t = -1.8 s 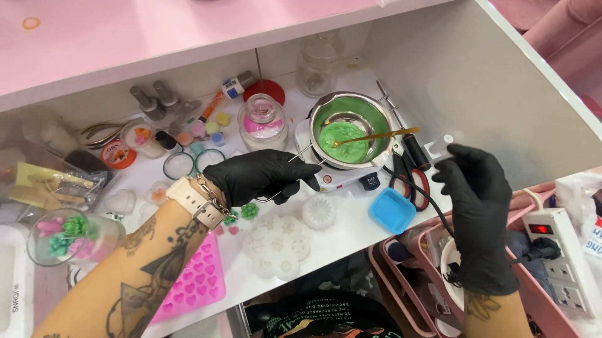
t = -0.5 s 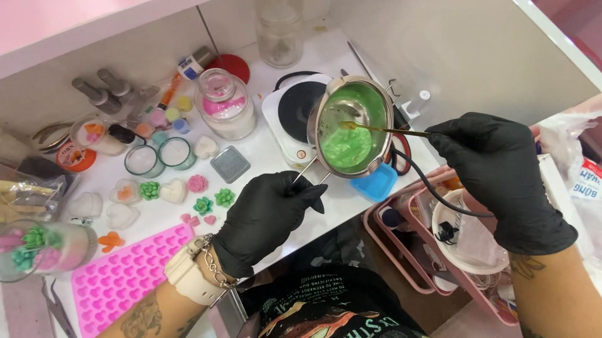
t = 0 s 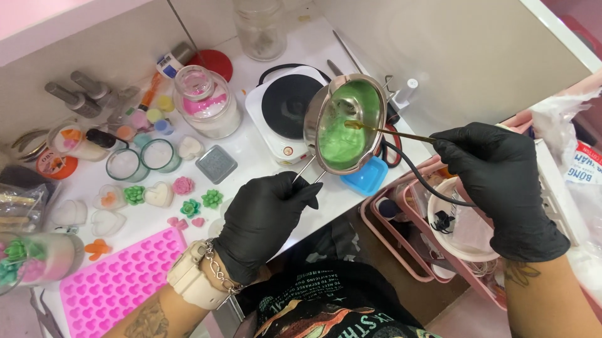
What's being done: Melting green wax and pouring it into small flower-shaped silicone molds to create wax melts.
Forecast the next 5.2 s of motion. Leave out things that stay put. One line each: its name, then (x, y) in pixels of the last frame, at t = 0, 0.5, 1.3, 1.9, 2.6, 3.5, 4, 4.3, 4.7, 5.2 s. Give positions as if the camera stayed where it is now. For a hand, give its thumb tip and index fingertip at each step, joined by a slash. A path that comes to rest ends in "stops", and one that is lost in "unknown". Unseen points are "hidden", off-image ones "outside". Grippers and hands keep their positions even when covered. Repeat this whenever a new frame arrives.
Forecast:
steel melting pot with wire handle: (348, 124) (354, 130) (361, 134) (366, 137) (370, 138) (378, 139) (379, 138) (381, 139) (376, 139) (373, 131)
long gold stirring spoon: (397, 133) (403, 135) (408, 137) (415, 142) (420, 143) (427, 146) (428, 147) (430, 148) (428, 151) (426, 156)
left hand: (318, 191)/(310, 207) (318, 195)/(310, 205) (324, 197)/(310, 204) (328, 198)/(313, 204) (328, 198)/(311, 204) (331, 201)/(314, 210) (334, 202)/(316, 210) (332, 203)/(316, 212) (335, 199)/(316, 209) (337, 195)/(326, 205)
right hand: (441, 150)/(435, 141) (446, 152)/(442, 143) (449, 155)/(445, 145) (449, 157)/(447, 147) (451, 158)/(449, 149) (456, 159)/(452, 150) (458, 160)/(454, 151) (458, 160)/(456, 151) (459, 162)/(456, 153) (464, 169)/(462, 152)

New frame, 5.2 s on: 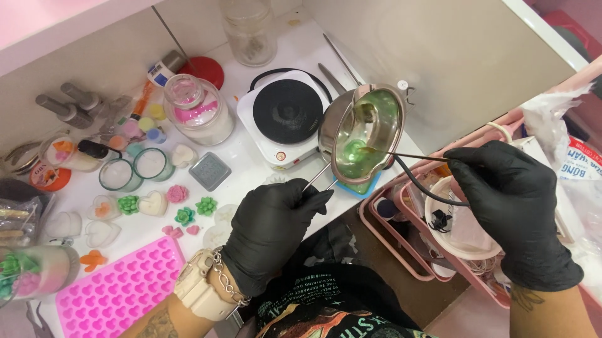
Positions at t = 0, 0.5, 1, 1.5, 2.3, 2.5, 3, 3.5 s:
steel melting pot with wire handle: (362, 133) (359, 130) (355, 119) (347, 114) (306, 96) (286, 97) (273, 98) (268, 100)
long gold stirring spoon: (416, 157) (407, 155) (428, 141) (443, 155) (442, 145) (438, 140) (430, 121) (333, 94)
left hand: (328, 199)/(318, 209) (325, 199)/(320, 208) (322, 186)/(323, 206) (316, 182)/(317, 203) (278, 158)/(284, 182) (261, 149)/(269, 172) (234, 139)/(249, 172) (203, 146)/(229, 180)
right hand: (456, 168)/(453, 151) (446, 164)/(445, 147) (483, 160)/(481, 148) (500, 169)/(493, 162) (496, 159)/(489, 151) (492, 151)/(486, 144) (475, 157)/(480, 144) (379, 99)/(379, 92)

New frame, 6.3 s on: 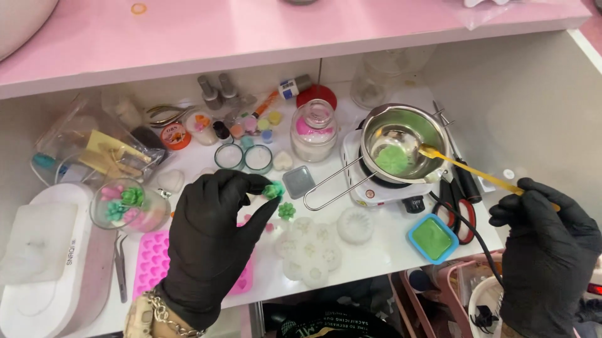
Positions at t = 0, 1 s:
long gold stirring spoon: (484, 176) (522, 180)
teal-green wax succulent: (274, 191) (420, 150)
left hand: (270, 202)/(263, 184) (349, 153)/(343, 130)
right hand: (537, 198)/(525, 188) (579, 208)/(564, 195)

